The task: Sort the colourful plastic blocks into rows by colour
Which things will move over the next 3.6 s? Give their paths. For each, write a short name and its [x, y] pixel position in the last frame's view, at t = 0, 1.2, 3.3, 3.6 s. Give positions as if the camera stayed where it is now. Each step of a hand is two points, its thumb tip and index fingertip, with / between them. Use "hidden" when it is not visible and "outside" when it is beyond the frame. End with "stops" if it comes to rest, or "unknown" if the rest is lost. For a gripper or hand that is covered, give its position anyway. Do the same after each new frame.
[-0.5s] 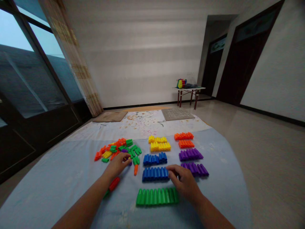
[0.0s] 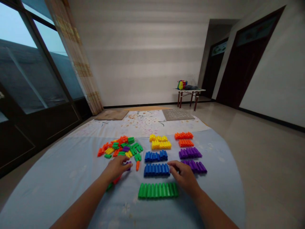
pair of purple blocks: [128, 166] [141, 176] [201, 163] [197, 166]
left hand: [132, 164]/[130, 162] [137, 181]/[137, 167] [105, 168]/[108, 168] [107, 169]/[109, 169]
right hand: [172, 168]/[168, 166] [165, 174]/[161, 171] [201, 171]/[192, 156] [188, 167]/[182, 156]

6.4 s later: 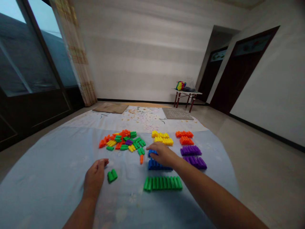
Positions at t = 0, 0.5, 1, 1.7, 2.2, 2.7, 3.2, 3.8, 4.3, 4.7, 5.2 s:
pair of green blocks: [112, 176] [111, 178] [127, 174] [149, 183] [150, 182] [149, 184] hidden hidden hidden hidden hidden
heap of mixed-colour blocks: [122, 141] [122, 141] [122, 141] [122, 141] [122, 141] [122, 141] [122, 141] [119, 145] [117, 158] [116, 160] [118, 163]
left hand: [104, 160]/[107, 161] [101, 161]/[106, 162] [103, 161]/[107, 161] [103, 162]/[107, 161] [103, 162]/[107, 162] [103, 161]/[107, 162] [105, 162]/[110, 163] [105, 167]/[105, 161] [100, 170]/[103, 164] [97, 168]/[100, 161] [92, 163]/[93, 158]
right hand: [151, 155]/[146, 150] [115, 182]/[108, 177] [128, 182]/[125, 169] [153, 193]/[147, 175] [152, 192]/[144, 175] [147, 183]/[142, 165] [125, 146]/[128, 137] [114, 140]/[120, 137] [104, 154]/[107, 150] [94, 150]/[102, 141] [114, 154]/[112, 148]

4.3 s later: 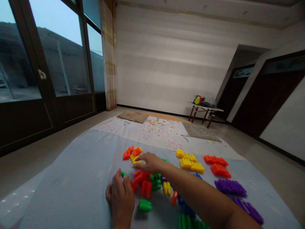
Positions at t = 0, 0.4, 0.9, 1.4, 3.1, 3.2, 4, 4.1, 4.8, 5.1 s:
heap of mixed-colour blocks: [145, 176] [141, 176] [149, 184] stops
left hand: [126, 185]/[128, 178] [124, 183]/[126, 174] [122, 177]/[121, 169] [123, 173]/[124, 169] unknown
right hand: [134, 168]/[135, 163] [121, 159]/[127, 151] [145, 171]/[141, 162] [178, 190]/[176, 180] [198, 214]/[187, 196] [197, 215]/[187, 198] [193, 201]/[183, 183] [192, 203]/[183, 186] [179, 193]/[172, 174] [155, 165]/[158, 157]

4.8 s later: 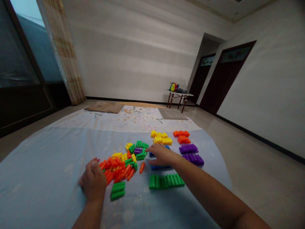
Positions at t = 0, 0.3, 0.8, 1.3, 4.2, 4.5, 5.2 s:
heap of mixed-colour blocks: [122, 164] [122, 164] [115, 170] [118, 170] [116, 172] stops
right hand: [149, 163]/[144, 152] [128, 148]/[132, 141] [114, 164]/[119, 155] [147, 176]/[142, 161] [141, 224]/[137, 221] [145, 204]/[140, 201] [136, 188]/[131, 180]

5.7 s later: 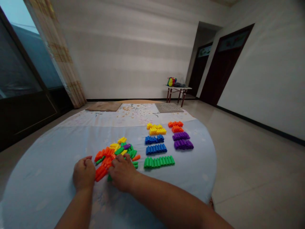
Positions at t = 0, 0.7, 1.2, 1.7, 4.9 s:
three green blocks: [111, 177] [131, 185] [132, 186] [143, 179] hidden
pair of orange blocks: [124, 167] [124, 167] [124, 167] [124, 167] [171, 122]
right hand: [109, 177]/[111, 171] [127, 199]/[133, 181] [134, 196]/[130, 181] [147, 188]/[141, 174] [173, 123]/[171, 119]

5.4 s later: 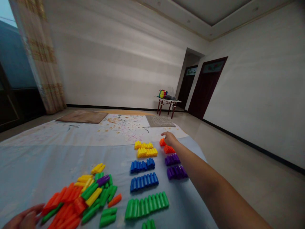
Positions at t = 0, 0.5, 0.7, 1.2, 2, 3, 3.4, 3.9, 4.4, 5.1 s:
three green blocks: [149, 225] [149, 225] [149, 225] [149, 225] [149, 225] [149, 225] [149, 225] outside hidden hidden
small bunch of green blocks: [91, 213] [91, 213] [91, 213] [91, 218] [96, 218] [166, 222] [165, 227] outside outside [163, 228]
pair of yellow blocks: hidden hidden hidden hidden hidden [121, 218] [121, 218] [121, 218] [119, 218] outside
right hand: [166, 140]/[161, 136] [162, 142]/[157, 138] [142, 152]/[136, 148] [85, 210]/[92, 200] outside/[91, 215] outside/[164, 213] outside/[159, 217] outside/[150, 221] outside/[119, 208] outside

